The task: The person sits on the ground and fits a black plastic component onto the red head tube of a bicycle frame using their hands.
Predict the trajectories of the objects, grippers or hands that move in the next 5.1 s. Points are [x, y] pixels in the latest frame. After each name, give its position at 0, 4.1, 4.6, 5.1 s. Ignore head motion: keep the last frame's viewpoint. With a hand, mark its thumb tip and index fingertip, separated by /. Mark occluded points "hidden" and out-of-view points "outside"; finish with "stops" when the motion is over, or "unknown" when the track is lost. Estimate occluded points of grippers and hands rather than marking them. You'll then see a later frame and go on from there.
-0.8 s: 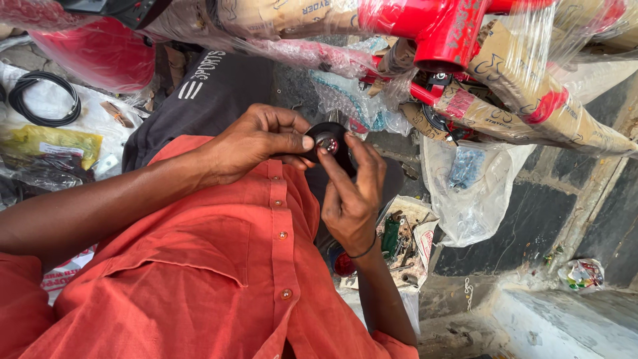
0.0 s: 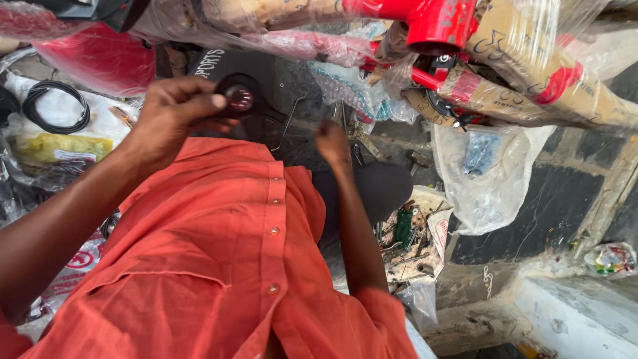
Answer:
black curved bracket with ball-bearing cup: [238, 98] hidden hidden [226, 57]
left hand: [219, 100]/[227, 98] [226, 122]/[235, 119] [226, 112]/[236, 108] [207, 57]/[216, 59]

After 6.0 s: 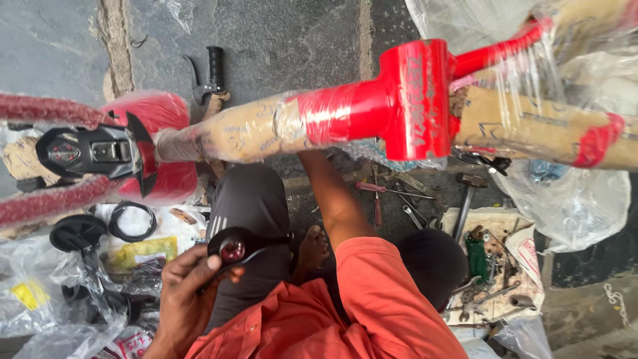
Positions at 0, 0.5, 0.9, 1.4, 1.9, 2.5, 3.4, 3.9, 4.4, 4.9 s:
black curved bracket with ball-bearing cup: [232, 248] [247, 248] [280, 247] [334, 260] [328, 255] [297, 234] [348, 257] [352, 263] [347, 264] [346, 255]
left hand: [212, 259]/[225, 252] [228, 260]/[238, 256] [266, 260]/[273, 251] [315, 268]/[323, 256] [304, 267]/[302, 262] [276, 262]/[276, 255] [331, 271]/[335, 262] [336, 273]/[341, 264] [332, 273]/[337, 264] [330, 268]/[336, 256]
right hand: [281, 121]/[278, 108] [289, 153]/[290, 152] [334, 255]/[337, 251] [345, 276]/[344, 272] [519, 316]/[532, 307] [416, 296]/[431, 275] [497, 349]/[514, 328] [379, 309]/[378, 279] [369, 297]/[360, 270] [350, 323]/[345, 265]

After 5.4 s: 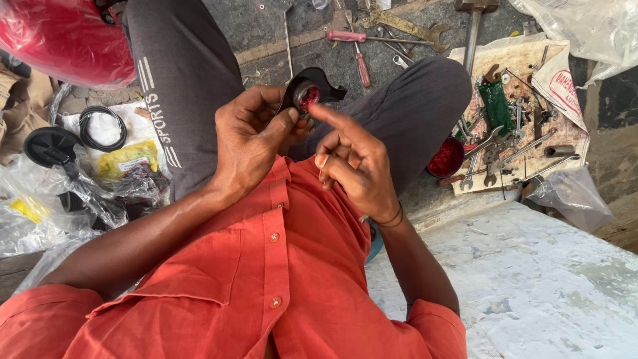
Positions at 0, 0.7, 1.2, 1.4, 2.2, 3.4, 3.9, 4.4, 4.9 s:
black curved bracket with ball-bearing cup: [306, 96] [300, 94] [301, 90] [299, 87] [181, 50] [182, 78] [184, 60] stops
small brown cardboard scrap: hidden hidden hidden hidden hidden [341, 30] [322, 92] [307, 71] [336, 49]
left hand: [291, 109]/[296, 100] [285, 107]/[290, 98] [286, 105]/[291, 95] [285, 104]/[286, 94] [176, 69]/[175, 62] [177, 92]/[179, 89] [178, 77]/[175, 66] [178, 70]/[175, 59] [179, 73]/[178, 64]
right hand: [324, 156]/[312, 110] [323, 153]/[310, 105] [315, 149]/[319, 91] [302, 147]/[306, 88] [317, 97]/[333, 91] [332, 28]/[340, 35] [326, 69]/[331, 70] [324, 57]/[329, 51] [327, 57]/[328, 71]

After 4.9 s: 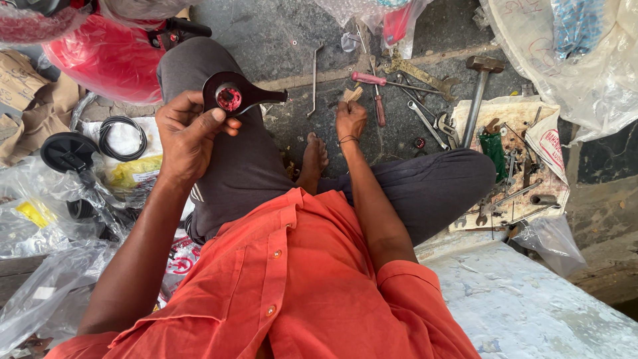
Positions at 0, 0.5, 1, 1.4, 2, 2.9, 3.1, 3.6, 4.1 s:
black curved bracket with ball-bearing cup: [228, 97] [225, 97] [268, 116] [322, 177] [374, 210] [485, 202] [525, 163] [460, 32] outside
left hand: [219, 110]/[219, 101] [215, 111]/[215, 102] [241, 127]/[250, 121] [288, 183]/[308, 176] [292, 180]/[322, 173] [391, 184]/[426, 189] [415, 164]/[448, 167] [395, 64]/[407, 34] outside
right hand: [343, 101]/[342, 114] [346, 95]/[345, 99] [310, 127]/[321, 85] [346, 227]/[381, 190] [395, 223]/[415, 209] [527, 213]/[596, 259] [520, 209]/outside [484, 78]/[503, 48] outside

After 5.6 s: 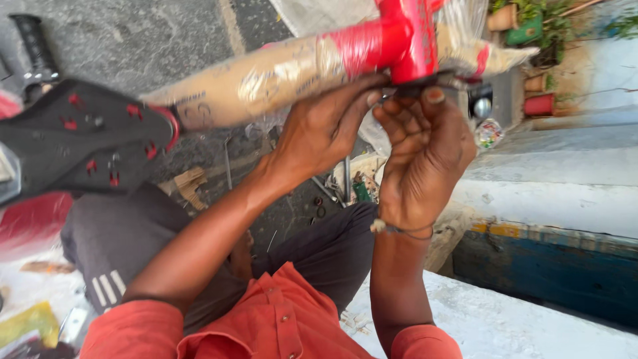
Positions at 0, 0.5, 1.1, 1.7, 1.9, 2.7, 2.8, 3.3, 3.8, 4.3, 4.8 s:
black curved bracket with ball-bearing cup: [419, 85] [400, 86] [390, 102] [387, 94] [388, 92] [396, 88] [399, 90] [400, 88] [388, 93] [391, 91] [400, 90]
left hand: [371, 98]/[382, 75] [366, 98]/[370, 80] [374, 104]/[377, 84] [371, 102]/[370, 80] [369, 100]/[369, 78] [369, 99]/[371, 77] [369, 101]/[371, 77] [373, 100]/[376, 75] [373, 105]/[375, 81] [367, 99]/[372, 75] [364, 100]/[368, 80]
right hand: [446, 98]/[426, 91] [434, 105]/[411, 96] [420, 100]/[420, 104] [424, 98]/[420, 103] [423, 100]/[407, 101] [443, 85]/[395, 100] [447, 88]/[402, 99] [414, 100]/[413, 104] [425, 94]/[404, 103] [432, 100]/[406, 105] [402, 109]/[420, 100]

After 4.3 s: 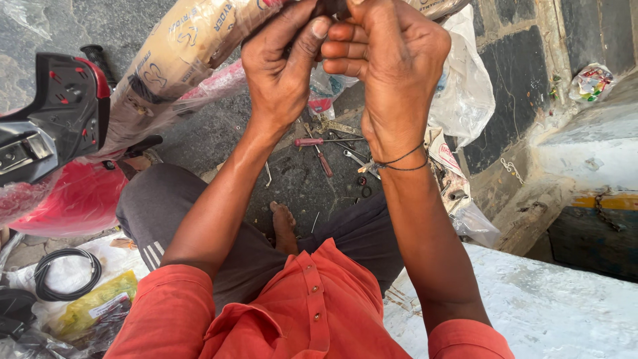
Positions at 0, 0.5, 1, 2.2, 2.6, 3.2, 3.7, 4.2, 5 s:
black curved bracket with ball-bearing cup: [336, 8] [344, 4] [327, 5] [328, 2] [314, 7] [325, 5] [322, 9] outside outside
left hand: [321, 29]/[323, 1] [321, 33]/[322, 8] [311, 27]/outside [295, 35]/[293, 9] [295, 37]/[295, 12] [293, 42]/[307, 5] [295, 38]/[292, 26] [288, 22]/outside outside
right hand: outside/[346, 14] [329, 14]/[354, 1] outside/[336, 18] [361, 1]/[344, 13] outside/[331, 22] [361, 5]/[336, 20] outside/[338, 12] [338, 9]/outside [348, 8]/outside

